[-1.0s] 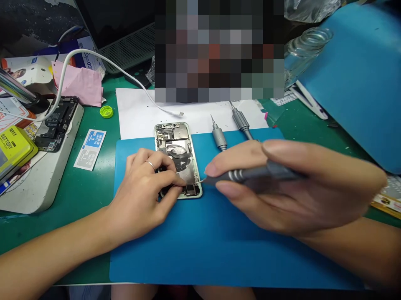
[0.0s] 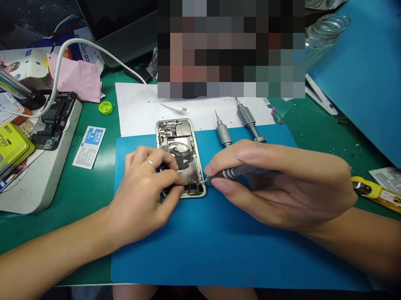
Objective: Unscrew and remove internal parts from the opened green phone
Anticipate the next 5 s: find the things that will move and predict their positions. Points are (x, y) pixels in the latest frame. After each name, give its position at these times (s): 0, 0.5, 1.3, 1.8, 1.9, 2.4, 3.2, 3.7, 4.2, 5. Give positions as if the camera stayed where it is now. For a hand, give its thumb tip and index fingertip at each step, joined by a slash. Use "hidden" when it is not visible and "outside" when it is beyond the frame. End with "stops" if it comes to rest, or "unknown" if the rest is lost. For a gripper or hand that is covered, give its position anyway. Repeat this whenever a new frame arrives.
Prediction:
grey precision screwdriver: (237, 172) (228, 183) (225, 186) (227, 185) (226, 187) (226, 185) (244, 188) (238, 187) (238, 185) (266, 164)
left hand: (179, 182)/(187, 188) (179, 182)/(187, 188) (178, 182)/(185, 189) (178, 182)/(185, 188) (178, 182)/(185, 189) (178, 182)/(185, 187) (180, 179)/(188, 177) (177, 179)/(186, 182) (177, 178)/(189, 182) (196, 214)/(201, 193)
right hand: (213, 177)/(236, 142) (225, 182)/(217, 187) (226, 187)/(220, 190) (237, 187)/(227, 193) (232, 182)/(221, 193) (222, 184)/(217, 190) (225, 187)/(221, 196) (222, 186)/(219, 199) (221, 184)/(216, 182) unknown

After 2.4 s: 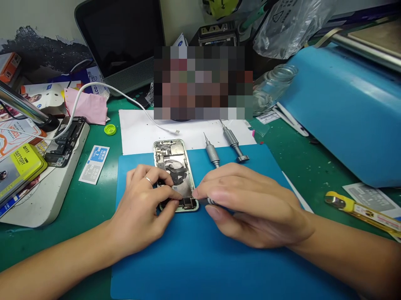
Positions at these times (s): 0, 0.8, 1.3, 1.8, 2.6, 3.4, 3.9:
grey precision screwdriver: (211, 201) (225, 204) (220, 202) (219, 201) (235, 185) (225, 188) (230, 194)
left hand: (175, 197)/(182, 202) (177, 195)/(184, 193) (175, 194)/(183, 197) (175, 194)/(185, 198) (191, 227)/(195, 207) (189, 234)/(187, 205) (195, 239)/(181, 202)
right hand: (210, 200)/(202, 205) (213, 202)/(206, 211) (210, 201)/(205, 213) (209, 200)/(199, 199) (208, 182)/(247, 135) (202, 186)/(211, 161) (207, 188)/(214, 167)

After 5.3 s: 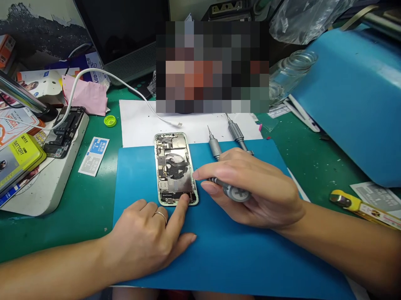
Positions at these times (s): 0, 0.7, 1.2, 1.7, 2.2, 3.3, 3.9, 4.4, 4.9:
grey precision screwdriver: (226, 187) (228, 182) (227, 180) (235, 172) (233, 174) (219, 170) stops
right hand: (206, 183)/(198, 175) (206, 179)/(215, 157) (205, 178)/(210, 156) (210, 171)/(247, 123) (208, 178)/(229, 145) (202, 176)/(212, 148) (202, 175)/(202, 155) (201, 177)/(195, 156) (200, 177)/(207, 150)

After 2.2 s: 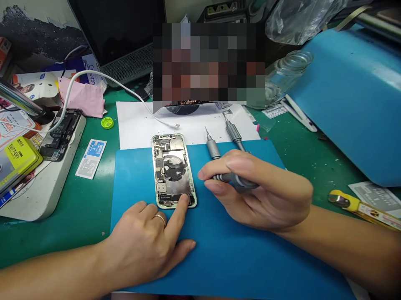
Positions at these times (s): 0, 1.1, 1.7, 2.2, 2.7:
grey precision screwdriver: (230, 178) (216, 173) stops
right hand: (206, 181)/(225, 150) (200, 179)/(208, 152) (200, 177)/(199, 159) (199, 179)/(192, 160) (199, 179)/(203, 153)

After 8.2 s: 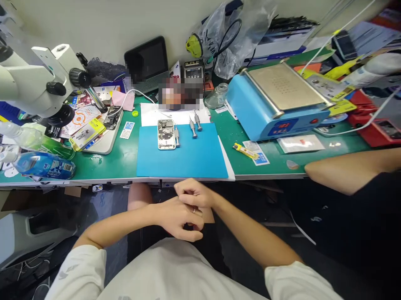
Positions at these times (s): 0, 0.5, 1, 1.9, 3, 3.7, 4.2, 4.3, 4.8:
grey precision screwdriver: (177, 136) (177, 136) (177, 136) (179, 133) (182, 127) (186, 125) stops
left hand: (198, 233)/(202, 224) (183, 178)/(192, 161) (181, 175)/(188, 158) (184, 171)/(186, 159) (183, 172)/(186, 159) (183, 174)/(187, 158) stops
right hand: (174, 199)/(166, 190) (192, 122)/(191, 125) (189, 128)/(189, 130) (180, 140)/(185, 141) (182, 135)/(186, 138) (190, 123)/(189, 125) (190, 124)/(188, 126) (190, 124)/(188, 126) (187, 130)/(187, 131)

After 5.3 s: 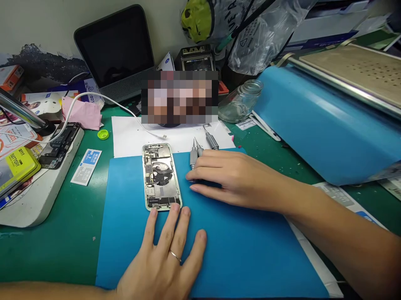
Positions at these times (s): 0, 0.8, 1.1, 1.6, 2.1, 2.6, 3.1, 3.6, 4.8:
grey precision screwdriver: (194, 158) (191, 159) (191, 158) (193, 159) (192, 160) (188, 157) (186, 159) (192, 149) (187, 153)
left hand: (203, 284)/(205, 231) (197, 273)/(202, 233) (190, 265)/(202, 234) (202, 282)/(204, 232) (207, 293)/(203, 233) (204, 283)/(203, 238) (201, 296)/(205, 235) (176, 264)/(208, 230) (180, 269)/(206, 231)
right hand: (193, 185)/(189, 183) (186, 183)/(184, 182) (187, 184)/(186, 182) (188, 185)/(187, 185) (188, 186)/(187, 186) (181, 178)/(184, 180) (185, 186)/(182, 184) (185, 175)/(183, 175) (186, 177)/(181, 175)

